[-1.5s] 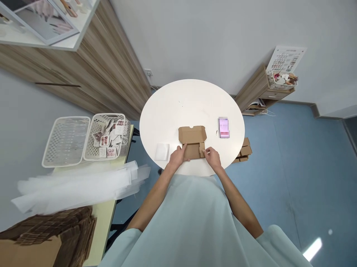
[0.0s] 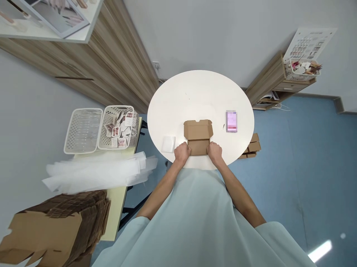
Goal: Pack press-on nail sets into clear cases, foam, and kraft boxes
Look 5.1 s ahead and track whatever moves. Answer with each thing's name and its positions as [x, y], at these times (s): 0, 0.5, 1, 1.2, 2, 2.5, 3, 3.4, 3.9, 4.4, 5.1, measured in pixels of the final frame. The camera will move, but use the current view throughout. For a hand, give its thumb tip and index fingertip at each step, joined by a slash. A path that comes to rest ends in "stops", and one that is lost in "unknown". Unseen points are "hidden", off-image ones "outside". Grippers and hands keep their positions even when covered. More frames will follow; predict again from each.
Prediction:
kraft cardboard mailer box: [198, 139] [199, 139] [199, 139] [199, 139] [199, 139] [197, 138] [197, 138] [197, 137] [200, 139] [202, 143] [201, 146]
white foam-wrapped nail case: [168, 144] [168, 144] [170, 144] [176, 142] [200, 145] [200, 146] [200, 146] [200, 144] [200, 144] hidden hidden
left hand: [187, 147]/[186, 148] [188, 146]/[186, 147] [170, 147]/[165, 147] [172, 144]/[170, 141] [195, 147]/[196, 146] [196, 151]/[198, 146] [192, 144]/[194, 142] [186, 131]/[182, 128] [189, 137]/[187, 128] [190, 149]/[189, 138] [190, 156]/[192, 152]
right hand: [213, 147]/[211, 148] [212, 148]/[212, 149] [212, 143]/[215, 144] [208, 142]/[209, 138] [206, 146]/[204, 144] [206, 147]/[204, 148] [207, 140]/[206, 140] [208, 126]/[208, 128] [211, 136]/[212, 126] [213, 147]/[213, 136] [213, 157]/[211, 153]

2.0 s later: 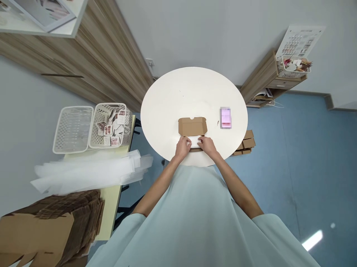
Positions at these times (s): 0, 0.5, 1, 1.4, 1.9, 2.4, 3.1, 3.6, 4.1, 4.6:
kraft cardboard mailer box: [192, 135] [191, 135] [191, 135] [191, 134] [194, 135] [195, 139] [195, 143] [195, 143] [195, 140] [196, 144]
left hand: [189, 143]/[190, 143] [190, 148]/[192, 143] [186, 141]/[188, 139] [180, 128]/[176, 125] [183, 134]/[181, 125] [184, 146]/[183, 134] [185, 153]/[186, 149] [183, 155]/[185, 148] [188, 149]/[186, 142] [183, 145]/[185, 143]
right hand: [200, 143]/[198, 141] [200, 144]/[198, 145] [201, 137]/[200, 136] [201, 122]/[202, 125] [204, 132]/[205, 123] [207, 144]/[206, 132] [208, 153]/[206, 150] [205, 155]/[204, 152] [201, 149]/[205, 139] [208, 143]/[206, 140]

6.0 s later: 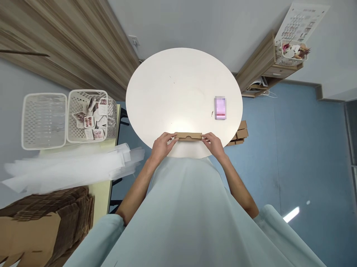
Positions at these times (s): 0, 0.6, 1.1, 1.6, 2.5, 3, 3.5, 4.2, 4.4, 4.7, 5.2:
kraft cardboard mailer box: [189, 136] [188, 137] [189, 138] [191, 147] [233, 178] [264, 165] [262, 144] [238, 127] [233, 126] [228, 125] [230, 129]
left hand: [177, 139]/[178, 135] [178, 138]/[176, 133] [178, 140]/[176, 135] [182, 153]/[179, 151] [224, 184]/[219, 177] [260, 170]/[249, 167] [256, 149]/[251, 147] [235, 132]/[234, 131] [230, 131]/[229, 129] [226, 130]/[224, 128] [239, 134]/[238, 132]
right hand: [203, 139]/[199, 137] [200, 137]/[200, 134] [201, 138]/[199, 134] [202, 153]/[201, 149] [248, 190]/[244, 184] [280, 174]/[272, 171] [275, 150]/[271, 150] [247, 128]/[244, 129] [241, 128]/[239, 129] [236, 128]/[234, 128] [250, 129]/[250, 131]

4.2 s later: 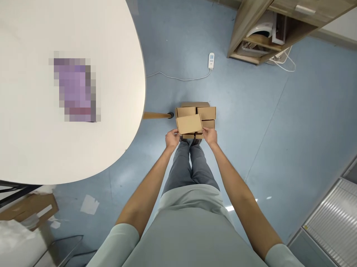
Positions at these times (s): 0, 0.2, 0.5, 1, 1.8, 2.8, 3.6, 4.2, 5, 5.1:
kraft cardboard mailer box: [189, 124] [187, 119] [186, 114] [187, 120] [187, 120] [187, 120] hidden hidden hidden hidden
left hand: [178, 133]/[180, 131] [177, 127]/[179, 123] [178, 122]/[178, 118] [180, 140]/[181, 136] [151, 236]/[160, 211] outside outside outside unknown
right hand: [202, 129]/[200, 128] [199, 125]/[198, 123] [196, 120]/[196, 120] [198, 136]/[198, 138] [175, 220]/[187, 203] outside unknown

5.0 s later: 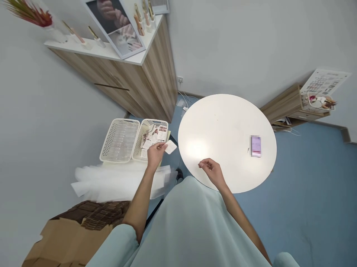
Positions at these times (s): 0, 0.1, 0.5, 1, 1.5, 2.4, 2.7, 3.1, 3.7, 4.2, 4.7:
white card of press-on nails: [170, 147] [181, 151] [218, 164] [224, 167] [217, 164] [219, 167] [216, 167] [213, 167] [213, 166] [213, 165] [209, 165]
left hand: [167, 144]/[167, 144] [179, 146]/[178, 146] [222, 159]/[218, 158] [232, 169]/[230, 158] [223, 164]/[216, 155] [217, 166]/[215, 163] [215, 164]/[214, 163] [215, 170]/[210, 167] [218, 172]/[215, 163] [215, 169]/[209, 161] [209, 166]/[204, 162]
right hand: [200, 163]/[200, 165] [205, 162]/[204, 164] [228, 166]/[225, 169] [233, 170]/[228, 175] [225, 170]/[223, 173] [219, 179]/[219, 160] [216, 176]/[218, 161] [215, 174]/[214, 160] [218, 174]/[216, 162] [222, 162]/[221, 167] [218, 161]/[216, 165]

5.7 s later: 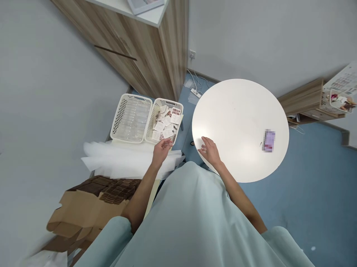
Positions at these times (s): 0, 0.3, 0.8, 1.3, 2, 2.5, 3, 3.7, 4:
white card of press-on nails: [203, 148] hidden hidden hidden hidden [219, 150] hidden hidden hidden
clear plastic case: hidden hidden hidden [137, 111] [167, 125] [226, 146] [239, 150] [233, 156] [229, 159]
left hand: [173, 143]/[171, 140] [141, 134]/[139, 130] [144, 118]/[139, 112] [147, 110]/[137, 108] [172, 133]/[160, 121] [225, 156]/[217, 139] [241, 154]/[231, 143] [236, 157]/[228, 149] [233, 165]/[225, 149]
right hand: [199, 149]/[200, 137] [190, 142]/[191, 130] [182, 140]/[182, 129] [183, 140]/[184, 129] [192, 140]/[194, 129] [238, 148]/[233, 145] [246, 156]/[242, 151] [237, 161]/[235, 159] [232, 169]/[232, 163]

